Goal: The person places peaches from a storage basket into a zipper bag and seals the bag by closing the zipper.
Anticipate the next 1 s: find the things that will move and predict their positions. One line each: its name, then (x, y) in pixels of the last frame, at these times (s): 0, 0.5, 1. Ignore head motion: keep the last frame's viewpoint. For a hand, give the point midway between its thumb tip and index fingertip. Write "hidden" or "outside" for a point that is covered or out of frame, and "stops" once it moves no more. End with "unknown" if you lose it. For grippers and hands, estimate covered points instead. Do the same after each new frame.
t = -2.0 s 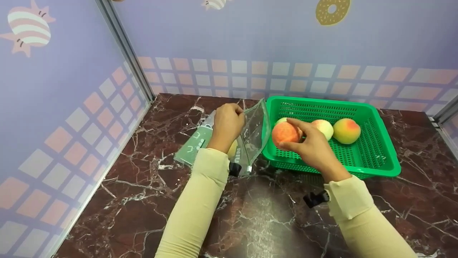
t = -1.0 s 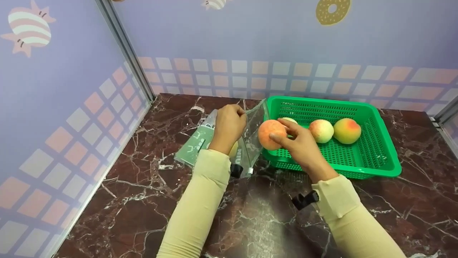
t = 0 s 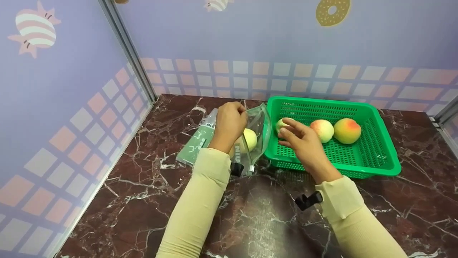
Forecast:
clear zipper bag with green print: (238, 139) (236, 135) (235, 129)
left hand: (243, 110) (241, 103) (235, 94)
right hand: (279, 121) (283, 124) (287, 125)

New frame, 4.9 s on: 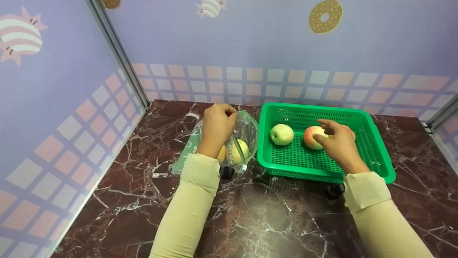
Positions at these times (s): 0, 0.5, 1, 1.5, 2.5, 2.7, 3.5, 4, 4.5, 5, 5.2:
right hand: (313, 124) (312, 126) (310, 125) (310, 123) (309, 117) (309, 117) (307, 120) (305, 126) (306, 131) stops

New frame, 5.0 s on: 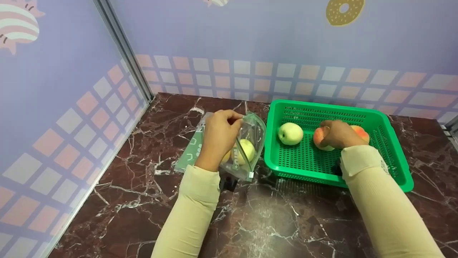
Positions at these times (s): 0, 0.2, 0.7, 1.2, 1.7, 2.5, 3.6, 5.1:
pink and cream peach: (326, 138) (325, 139) (325, 139) (325, 136) (325, 130) (319, 125) (296, 132) (269, 138)
right hand: (316, 132) (315, 133) (315, 133) (316, 131) (316, 126) (311, 121) (289, 128) (266, 130)

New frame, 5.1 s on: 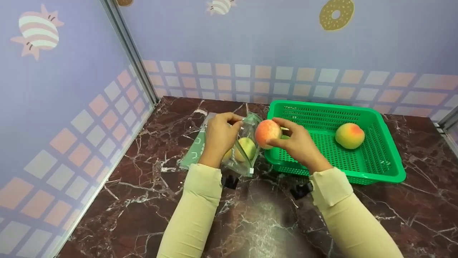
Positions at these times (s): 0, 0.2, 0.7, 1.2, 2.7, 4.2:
clear zipper bag with green print: (234, 144) (234, 144) (235, 145) (235, 145) (233, 135) (230, 118)
red and pale yellow peach: (244, 149) (244, 149) (244, 149) (244, 149) (239, 140) (231, 137)
pink and cream peach: (268, 134) (264, 135) (235, 163) (235, 163) (228, 154) (228, 142)
yellow-orange peach: (226, 153) (226, 153) hidden hidden (216, 146) (212, 134)
left hand: (240, 118) (240, 118) (240, 119) (240, 119) (223, 108) (217, 72)
right hand: (266, 127) (261, 127) (260, 129) (265, 129) (261, 116) (268, 99)

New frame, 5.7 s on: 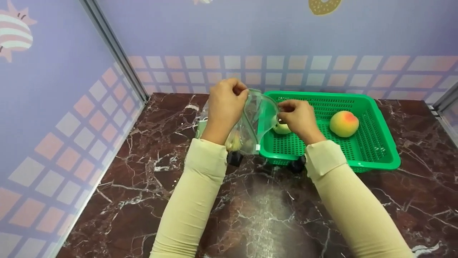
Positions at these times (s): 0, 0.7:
left hand: (244, 88) (221, 80)
right hand: (275, 107) (268, 100)

